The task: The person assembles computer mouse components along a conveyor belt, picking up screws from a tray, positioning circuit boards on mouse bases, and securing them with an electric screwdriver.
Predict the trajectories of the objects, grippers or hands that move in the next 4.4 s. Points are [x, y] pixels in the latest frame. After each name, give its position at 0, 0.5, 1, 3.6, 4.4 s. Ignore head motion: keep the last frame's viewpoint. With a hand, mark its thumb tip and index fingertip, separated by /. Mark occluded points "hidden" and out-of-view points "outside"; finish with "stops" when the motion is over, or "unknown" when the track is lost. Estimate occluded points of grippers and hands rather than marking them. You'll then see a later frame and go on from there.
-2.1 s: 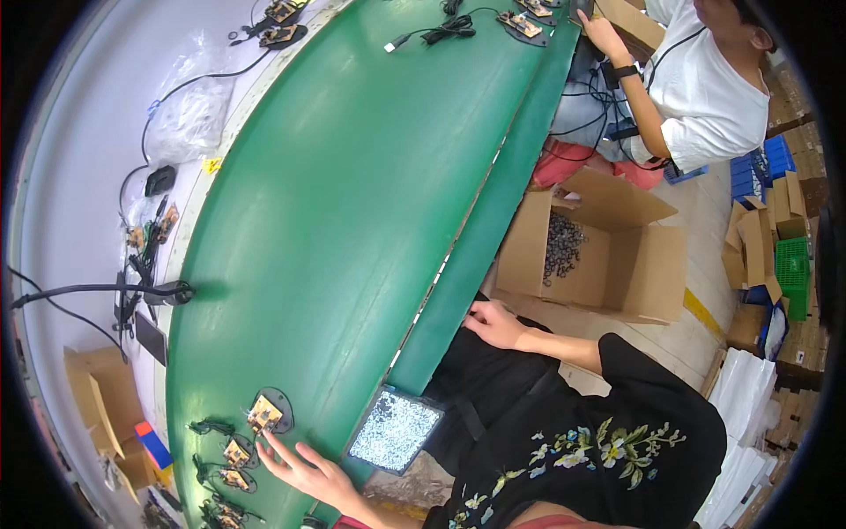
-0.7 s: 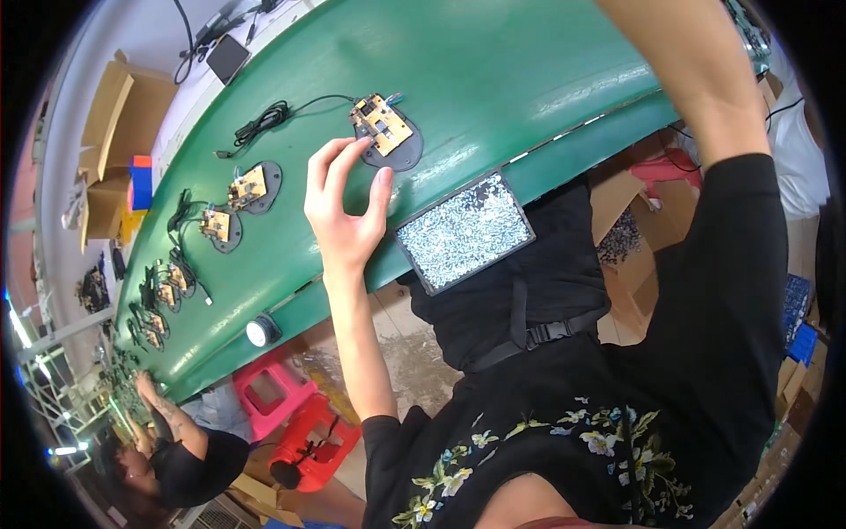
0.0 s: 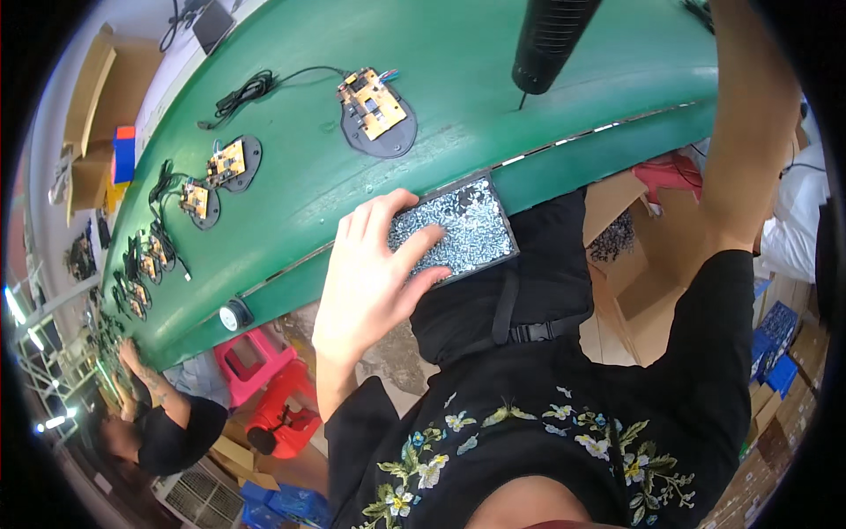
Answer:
black electric screwdriver: hidden outside outside [368, 27] outside
wired mouse base with circuit board: [377, 112] [377, 112] [375, 108] hidden [353, 111]
left hand: [439, 269]/[432, 234] [396, 228]/[392, 209] [321, 64]/[314, 52] [306, 170]/[288, 153] [321, 229]/[323, 217]

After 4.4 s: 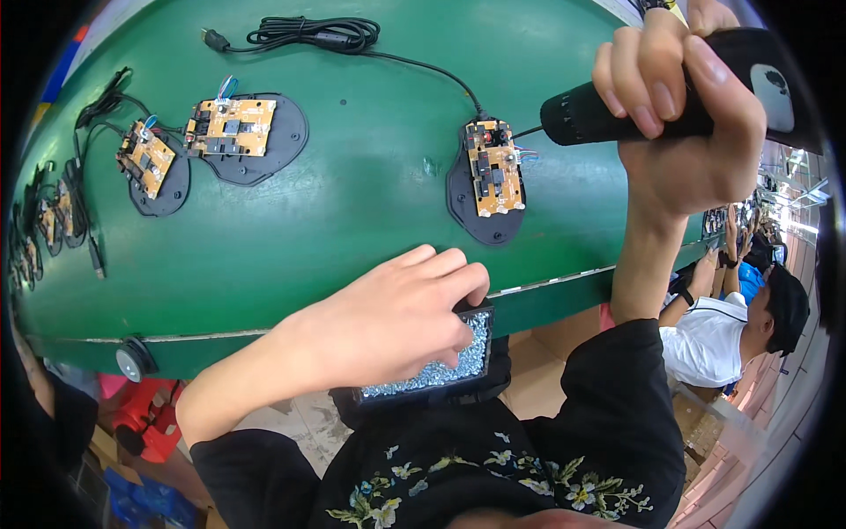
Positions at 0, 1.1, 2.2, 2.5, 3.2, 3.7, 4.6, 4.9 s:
black electric screwdriver: [687, 99] [759, 438] [718, 121] [757, 97] hidden hidden hidden hidden
wired mouse base with circuit board: [246, 135] [246, 135] [246, 135] [246, 135] [246, 135] [284, 139] [360, 216] [360, 216]
left hand: [443, 365]/[448, 348] [445, 292]/[453, 279] [361, 275]/[339, 252] [356, 276]/[340, 259] [349, 308]/[338, 297] [238, 209]/[188, 118] [342, 441]/[336, 424] [324, 383]/[306, 370]

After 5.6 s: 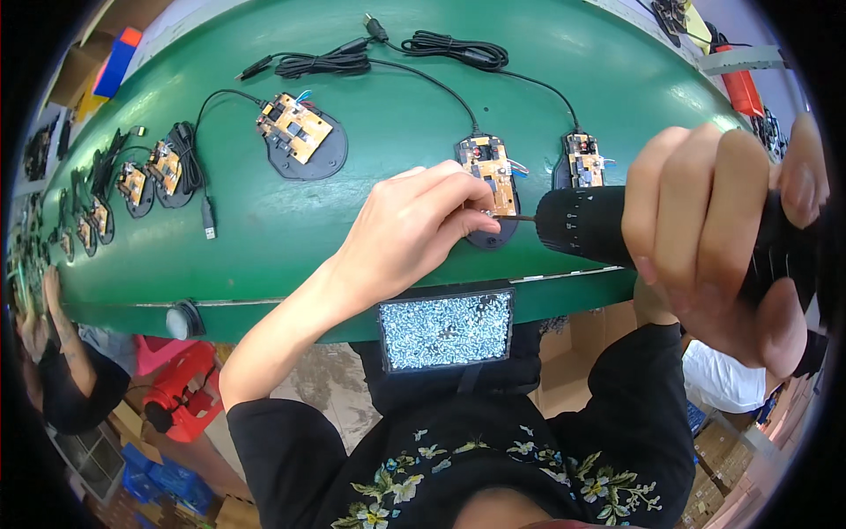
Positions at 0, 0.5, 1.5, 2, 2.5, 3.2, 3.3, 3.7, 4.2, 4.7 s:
black electric screwdriver: [694, 235] [629, 240] [554, 112] [470, 99] [491, 93] [391, 331] [381, 352] [192, 225] [183, 181] [135, 195]
wired mouse base with circuit board: [301, 135] [301, 135] [301, 135] [301, 135] [301, 135] [301, 135] [301, 135] [288, 131] [347, 220] [336, 220]
left hand: [481, 224]/[477, 203] [460, 234]/[453, 217] [405, 210]/[397, 201] [388, 215]/[373, 204] [385, 217]/[376, 205] [402, 241]/[394, 226] [403, 246]/[397, 229] [267, 159]/[252, 143] [301, 199]/[281, 189] [270, 196]/[261, 188]
right hand: [759, 352]/[790, 194] [718, 392]/[782, 204] [644, 118]/outside [496, 73]/[426, 7] [542, 58]/outside [494, 481]/[345, 280] [476, 493]/[313, 343] [228, 405]/[81, 135] [176, 228]/[108, 41] [145, 200]/[125, 129]

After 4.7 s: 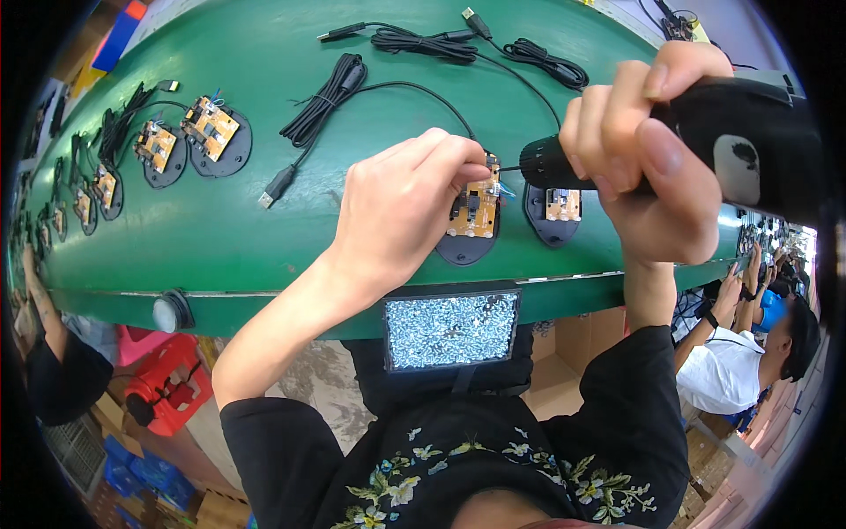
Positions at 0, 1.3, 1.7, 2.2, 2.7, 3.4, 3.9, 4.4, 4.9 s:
black electric screwdriver: [681, 143] [602, 113] [664, 111] [581, 89] [590, 68] [541, 270] [268, 292] [417, 10] [282, 18]
left hand: [472, 168]/[475, 157] [435, 191]/[421, 175] [443, 219]/[431, 203] [416, 208]/[401, 189] [417, 232]/[405, 217] [406, 239]/[403, 218] [374, 262]/[381, 230] [342, 342]/[355, 319] [324, 343]/[324, 327]
right hand: [670, 149]/[650, 59] [603, 113]/[590, 58] [669, 111]/outside [592, 74]/outside [608, 11]/outside unknown

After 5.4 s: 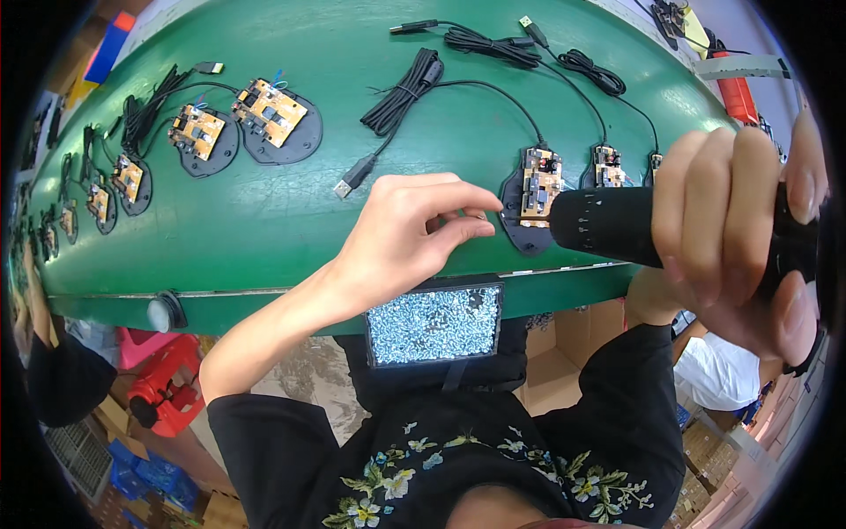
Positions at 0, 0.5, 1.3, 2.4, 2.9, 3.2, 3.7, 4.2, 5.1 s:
black electric screwdriver: [694, 231] [668, 249] [592, 291] [667, 148] [658, 140] [641, 137] [631, 136] [594, 121] [538, 129]
left hand: [479, 225]/[492, 205] [470, 231]/[483, 216] [433, 247]/[444, 234] [381, 211]/[396, 199] [365, 210]/[376, 198] [354, 213]/[365, 200] [340, 216]/[350, 204] [319, 216]/[327, 204] [284, 229]/[288, 216]
right hand: [763, 341]/[805, 185] [738, 375]/[789, 191] [605, 463]/[712, 292] [689, 129]/[665, 60] [680, 121]/[661, 49] [661, 117]/[644, 44] [649, 107]/[634, 38] [618, 85]/[596, 19] [521, 77]/[518, 5]

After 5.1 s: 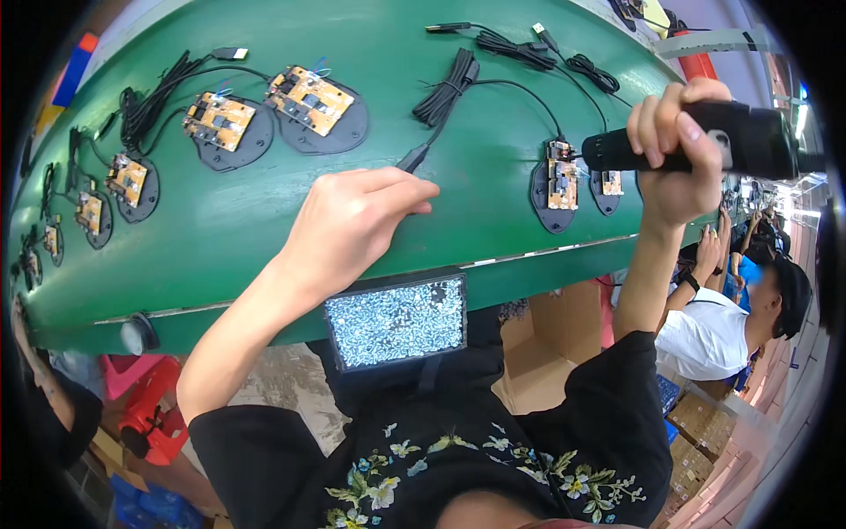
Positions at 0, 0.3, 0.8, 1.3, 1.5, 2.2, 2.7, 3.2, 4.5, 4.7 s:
black electric screwdriver: [694, 143] [782, 166] hidden hidden hidden hidden hidden hidden hidden hidden
wired mouse base with circuit board: [317, 108] [317, 108] [317, 108] [317, 108] [317, 108] [317, 108] [317, 108] [317, 108] [309, 178] [311, 178]
left hand: [407, 205]/[423, 189] [398, 201]/[393, 187] [364, 211]/[333, 183] [316, 207]/[283, 189] [310, 209]/[279, 193] [286, 215]/[251, 195] [259, 224]/[232, 204] [240, 244]/[205, 223] [184, 237]/[157, 213] [175, 219]/[155, 203]

